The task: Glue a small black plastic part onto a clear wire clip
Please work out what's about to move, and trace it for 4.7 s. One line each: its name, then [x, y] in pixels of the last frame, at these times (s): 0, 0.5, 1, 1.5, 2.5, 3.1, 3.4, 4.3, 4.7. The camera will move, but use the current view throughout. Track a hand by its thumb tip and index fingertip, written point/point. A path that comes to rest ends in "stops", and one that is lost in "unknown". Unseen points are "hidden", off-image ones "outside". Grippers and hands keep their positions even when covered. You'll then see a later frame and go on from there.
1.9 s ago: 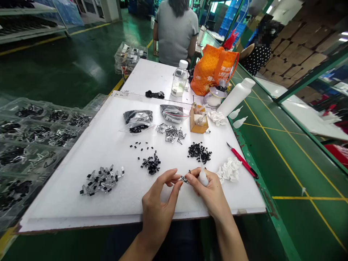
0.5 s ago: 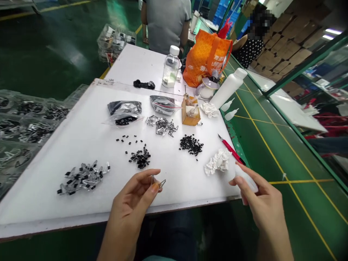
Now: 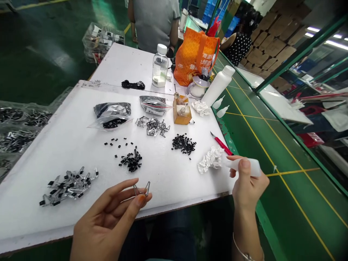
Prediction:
small white glue bottle with long nozzle: [246, 167] [242, 168] [245, 229] [233, 212] [232, 210] [233, 212] [232, 211] [245, 204] [241, 205]
clear wire clip: [142, 191] [138, 186] [160, 196] stops
left hand: [139, 193]/[133, 184] [136, 190]/[127, 176] [156, 202]/[153, 187] [158, 203]/[155, 186] [159, 204]/[157, 186] [159, 203]/[156, 185] stops
right hand: [242, 158]/[228, 160] [234, 159]/[227, 161] outside/[206, 210] [254, 218]/[208, 198] [256, 229]/[206, 198] [277, 243]/[206, 201] [258, 231]/[205, 199] [300, 234]/[219, 194] [281, 228]/[216, 192]

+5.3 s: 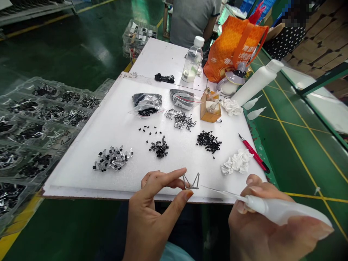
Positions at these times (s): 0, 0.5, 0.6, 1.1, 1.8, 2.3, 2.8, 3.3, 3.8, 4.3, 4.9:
small white glue bottle with long nozzle: [287, 212] [279, 210] [279, 210] [256, 180] [179, 147] [195, 150] [215, 172] [216, 177] [215, 183] [212, 187] [208, 190]
clear wire clip: [191, 183] [191, 182] [191, 182] [189, 182] [170, 180] [165, 176] [172, 175] [178, 178] [181, 177] [183, 180] [189, 182]
small black plastic part: hidden hidden hidden hidden hidden hidden [203, 169] [204, 172] [201, 173] [201, 175] [189, 187]
left hand: [188, 187]/[187, 171] [187, 187]/[186, 169] [187, 187]/[187, 170] [186, 186]/[186, 171] [169, 182]/[169, 167] [163, 176]/[163, 163] [169, 176]/[171, 163] [177, 179]/[178, 171] [177, 179]/[182, 175] [182, 182]/[184, 182] [186, 187]/[189, 186]
right hand: outside/[253, 197] [317, 225]/[252, 193] [313, 225]/[250, 193] [259, 173]/[240, 164] [170, 147]/[170, 151] [176, 149]/[173, 147] [203, 168]/[202, 167] [203, 170]/[201, 169] [201, 170]/[200, 168] [200, 174]/[203, 174] [189, 186]/[190, 188]

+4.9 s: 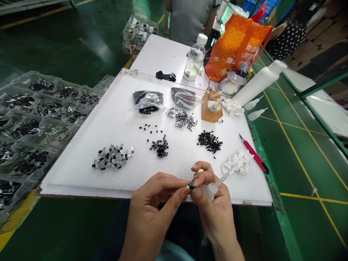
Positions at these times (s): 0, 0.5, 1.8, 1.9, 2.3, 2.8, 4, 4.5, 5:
small white glue bottle with long nozzle: [210, 191] [211, 191] [235, 162] [231, 162] [231, 161] [224, 181] [219, 193] stops
clear wire clip: [192, 183] [193, 182] [181, 175] [182, 176] [181, 178] [176, 170] [188, 180] [193, 183] [195, 183]
small black plastic part: [192, 188] [193, 187] [178, 172] [177, 171] [175, 170] [169, 167] [182, 178] [188, 186] [190, 187]
small black plastic part: hidden hidden hidden hidden [217, 154] [214, 174] [198, 186] stops
left hand: [188, 187]/[192, 187] [188, 189]/[194, 186] [178, 171]/[176, 174] [180, 170]/[177, 174] [177, 172]/[174, 178] [173, 167]/[168, 171] [182, 181]/[181, 183] [184, 187]/[188, 190] [185, 188]/[188, 192]
right hand: [192, 187]/[193, 188] [192, 186]/[193, 186] [221, 155]/[220, 154] [219, 156]/[219, 157] [219, 154]/[220, 159] [215, 172]/[210, 172] [197, 190]/[201, 187] [192, 190]/[199, 188] [194, 188]/[201, 187]

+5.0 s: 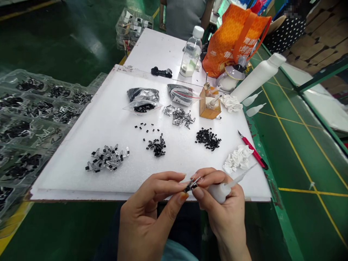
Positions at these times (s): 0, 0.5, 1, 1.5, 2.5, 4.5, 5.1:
small white glue bottle with long nozzle: [219, 192] [219, 191] [218, 191] [230, 101] [257, 179] [259, 104] [217, 177]
clear wire clip: [193, 183] [193, 184] [190, 183] [175, 176] [177, 179] [177, 180] [184, 177]
small black plastic part: [188, 188] [188, 189] [185, 186] [166, 173] [168, 177] [170, 179] [177, 176]
small black plastic part: [194, 186] [194, 186] [193, 186] [180, 182] [182, 184] [182, 183] [188, 182]
thin metal needle tool: hidden hidden hidden [210, 97] [209, 172] [234, 96] hidden
left hand: [183, 189]/[186, 194] [185, 187]/[187, 193] [183, 184]/[182, 189] [169, 171]/[165, 177] [170, 178]/[165, 181] [170, 177]/[166, 183] [177, 176]/[174, 184]
right hand: [192, 189]/[199, 188] [192, 188]/[200, 183] [192, 193]/[200, 175] [212, 94]/[215, 95] [259, 154]/[241, 165] [254, 80]/[240, 89] [191, 175]/[185, 177]

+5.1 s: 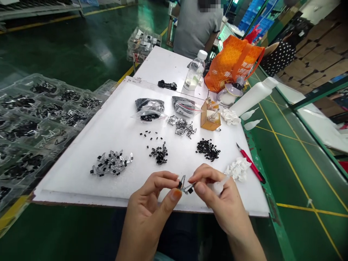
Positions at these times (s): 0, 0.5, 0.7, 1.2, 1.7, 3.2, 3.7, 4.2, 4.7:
small white glue bottle with long nozzle: [218, 187] [222, 204] [224, 207] [223, 202] [227, 207] [220, 179] [217, 179] [215, 179] [198, 137]
clear wire clip: [186, 186] [206, 209] [208, 211] [197, 198] [200, 202] [185, 190] hidden hidden hidden
small black plastic part: [180, 184] [204, 216] [207, 219] [191, 198] [195, 204] hidden hidden hidden hidden
small black plastic part: [190, 191] hidden hidden hidden [201, 204] hidden hidden hidden hidden
left hand: [181, 184]/[177, 191] [198, 206]/[205, 213] [201, 209]/[206, 216] [196, 198]/[192, 200] [188, 203]/[196, 197] [179, 186]/[191, 179] [109, 167]/[110, 156] [106, 165]/[109, 154] [183, 136]/[183, 124]
right hand: [193, 184]/[187, 185] [204, 200]/[202, 203] [206, 201]/[203, 204] [202, 196]/[200, 199] [203, 202]/[205, 199] [212, 165]/[205, 171] [207, 165]/[201, 171] [205, 166]/[198, 170] [190, 133]/[192, 130]

